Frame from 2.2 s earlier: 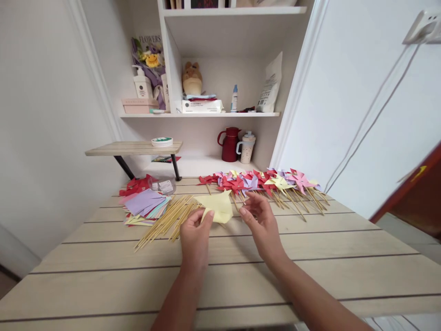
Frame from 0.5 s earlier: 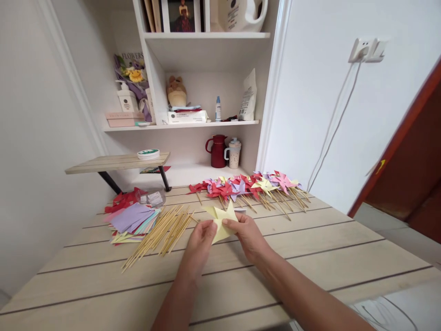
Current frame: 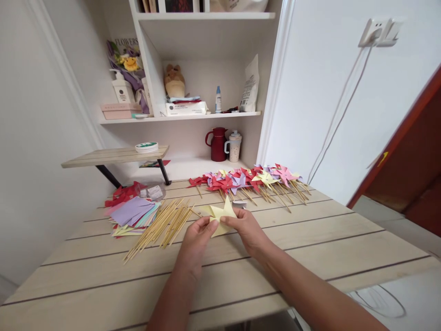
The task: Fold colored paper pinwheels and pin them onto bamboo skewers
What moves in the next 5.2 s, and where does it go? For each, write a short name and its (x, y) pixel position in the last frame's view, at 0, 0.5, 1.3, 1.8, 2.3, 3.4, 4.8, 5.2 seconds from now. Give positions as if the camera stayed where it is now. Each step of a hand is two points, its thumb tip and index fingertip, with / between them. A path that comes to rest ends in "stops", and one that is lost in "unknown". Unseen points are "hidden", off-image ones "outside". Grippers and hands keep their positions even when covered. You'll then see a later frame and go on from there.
pale yellow paper pinwheel: (220, 218) (217, 220) (219, 224) (220, 222) (218, 223) (205, 217) stops
left hand: (221, 220)/(221, 217) (220, 220)/(218, 221) (220, 223)/(217, 226) (219, 225)/(218, 229) (220, 226)/(221, 229) (200, 214)/(201, 216) (205, 214)/(206, 216) (205, 214)/(205, 216)
right hand: (221, 220)/(219, 218) (219, 220)/(220, 220) (224, 208)/(222, 208) (223, 210)/(221, 215) (222, 212)/(226, 219) (219, 222)/(218, 207) (213, 228)/(211, 228) (214, 224)/(213, 230)

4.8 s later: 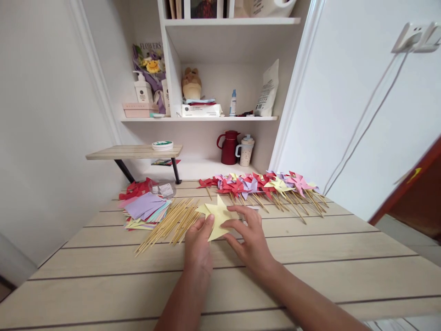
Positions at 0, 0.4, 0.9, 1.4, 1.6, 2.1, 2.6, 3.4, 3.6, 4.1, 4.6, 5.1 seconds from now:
pale yellow paper pinwheel: (217, 217) (218, 214) (220, 215) (221, 216) (219, 215) (228, 214) (233, 215) (236, 214) (232, 216) (210, 212) (202, 210) (208, 214)
left hand: (218, 215)/(217, 216) (218, 215)/(217, 217) (220, 215)/(218, 218) (221, 216)/(219, 219) (219, 216)/(220, 221) (223, 219)/(226, 221) (225, 222)/(232, 221) (231, 221)/(227, 212) (229, 220)/(226, 214) (211, 212)/(210, 213) (201, 212)/(197, 209) (204, 212)/(203, 207)
right hand: (225, 230)/(223, 229) (226, 226)/(225, 232) (228, 222)/(231, 230) (228, 223)/(230, 230) (227, 223)/(229, 228) (234, 220)/(234, 205) (237, 220)/(233, 220) (236, 216)/(237, 220) (234, 219)/(235, 222) (240, 211)/(236, 204) (225, 213)/(221, 194) (221, 224)/(217, 208)

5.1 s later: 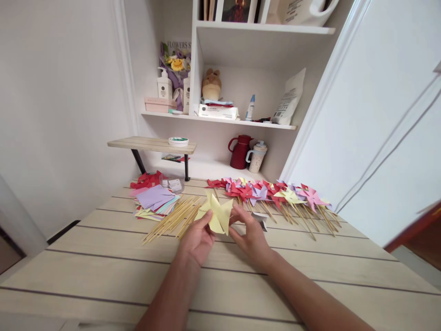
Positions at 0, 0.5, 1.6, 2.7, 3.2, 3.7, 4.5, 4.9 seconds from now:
pale yellow paper pinwheel: (217, 213) (215, 214) (219, 216) (218, 215) (220, 216) (223, 217) (224, 216) (227, 217)
left hand: (213, 211)/(213, 205) (215, 214)/(212, 209) (224, 215)/(218, 210) (219, 214)/(215, 212) (224, 218)/(218, 213) (226, 219)/(221, 214) (228, 215)/(223, 211) (228, 219)/(225, 213)
right hand: (230, 225)/(229, 208) (229, 223)/(226, 224) (228, 217)/(230, 223) (228, 218)/(228, 222) (228, 219)/(230, 223) (227, 219)/(231, 225) (239, 209)/(236, 197) (232, 223)/(232, 221)

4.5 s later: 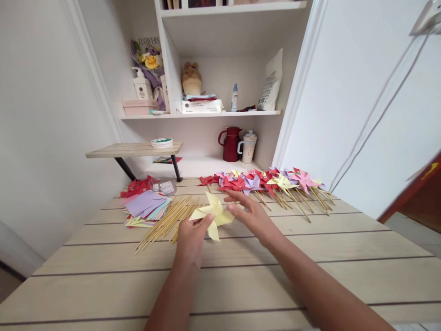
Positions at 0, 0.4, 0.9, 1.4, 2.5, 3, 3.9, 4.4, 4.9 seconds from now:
pale yellow paper pinwheel: (214, 214) (218, 215) (219, 215) (220, 210) (219, 213) (221, 212) (219, 217) (207, 209) (199, 211)
left hand: (217, 213)/(213, 209) (218, 216)/(216, 210) (220, 215)/(216, 212) (220, 217)/(216, 214) (217, 217)/(213, 213) (215, 216)/(213, 206) (213, 218)/(220, 221) (206, 211)/(204, 208) (198, 213)/(195, 211)
right hand: (228, 205)/(225, 193) (222, 221)/(223, 218) (221, 219)/(229, 223) (223, 212)/(225, 216) (224, 216)/(230, 220) (228, 214)/(224, 215) (227, 216)/(223, 218) (240, 197)/(240, 184) (237, 199)/(236, 191)

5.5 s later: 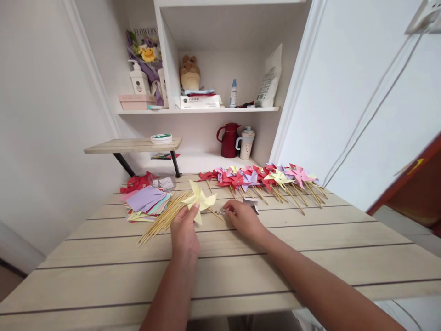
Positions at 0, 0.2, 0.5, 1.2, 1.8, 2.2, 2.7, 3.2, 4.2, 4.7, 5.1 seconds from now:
pale yellow paper pinwheel: (199, 200) (197, 200) (197, 201) (197, 201) (198, 201) (198, 202) (198, 203) (198, 203) (203, 203) (208, 204) (212, 204)
small metal pin: hidden hidden hidden hidden hidden hidden hidden hidden (227, 199) (223, 205) (219, 208)
left hand: (199, 203)/(196, 202) (197, 203)/(194, 202) (196, 204)/(194, 203) (198, 204)/(195, 201) (198, 205)/(195, 202) (198, 205)/(195, 203) (200, 205)/(196, 206) (199, 205)/(196, 205) (204, 204)/(201, 203) (210, 205)/(208, 203) (211, 206)/(209, 212)
right hand: (230, 211)/(225, 210) (232, 211)/(225, 209) (233, 211)/(223, 210) (229, 211)/(223, 212) (231, 211)/(222, 208) (229, 210)/(223, 211) (229, 210)/(223, 211) (229, 211)/(223, 212) (228, 202)/(228, 202) (224, 205)/(225, 206) (222, 206)/(221, 210)

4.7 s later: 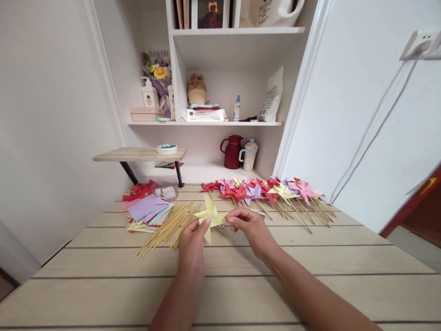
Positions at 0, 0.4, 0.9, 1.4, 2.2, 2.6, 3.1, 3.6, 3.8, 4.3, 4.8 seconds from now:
pale yellow paper pinwheel: (210, 217) (214, 217) (219, 216) (218, 216) (216, 218) (217, 221) (220, 222) stops
left hand: (213, 219)/(211, 215) (214, 219)/(211, 226) (217, 222)/(214, 230) (215, 223)/(215, 228) (215, 223)/(217, 225) (215, 223)/(217, 226) (215, 224)/(219, 226) stops
right hand: (227, 219)/(228, 220) (225, 220)/(224, 224) (225, 220)/(224, 223) (223, 223)/(223, 225) (224, 223)/(224, 224) (224, 222)/(231, 221) (223, 222)/(223, 210) (224, 221)/(222, 213) (224, 221)/(223, 214) (227, 222)/(224, 214) (227, 222)/(228, 221)

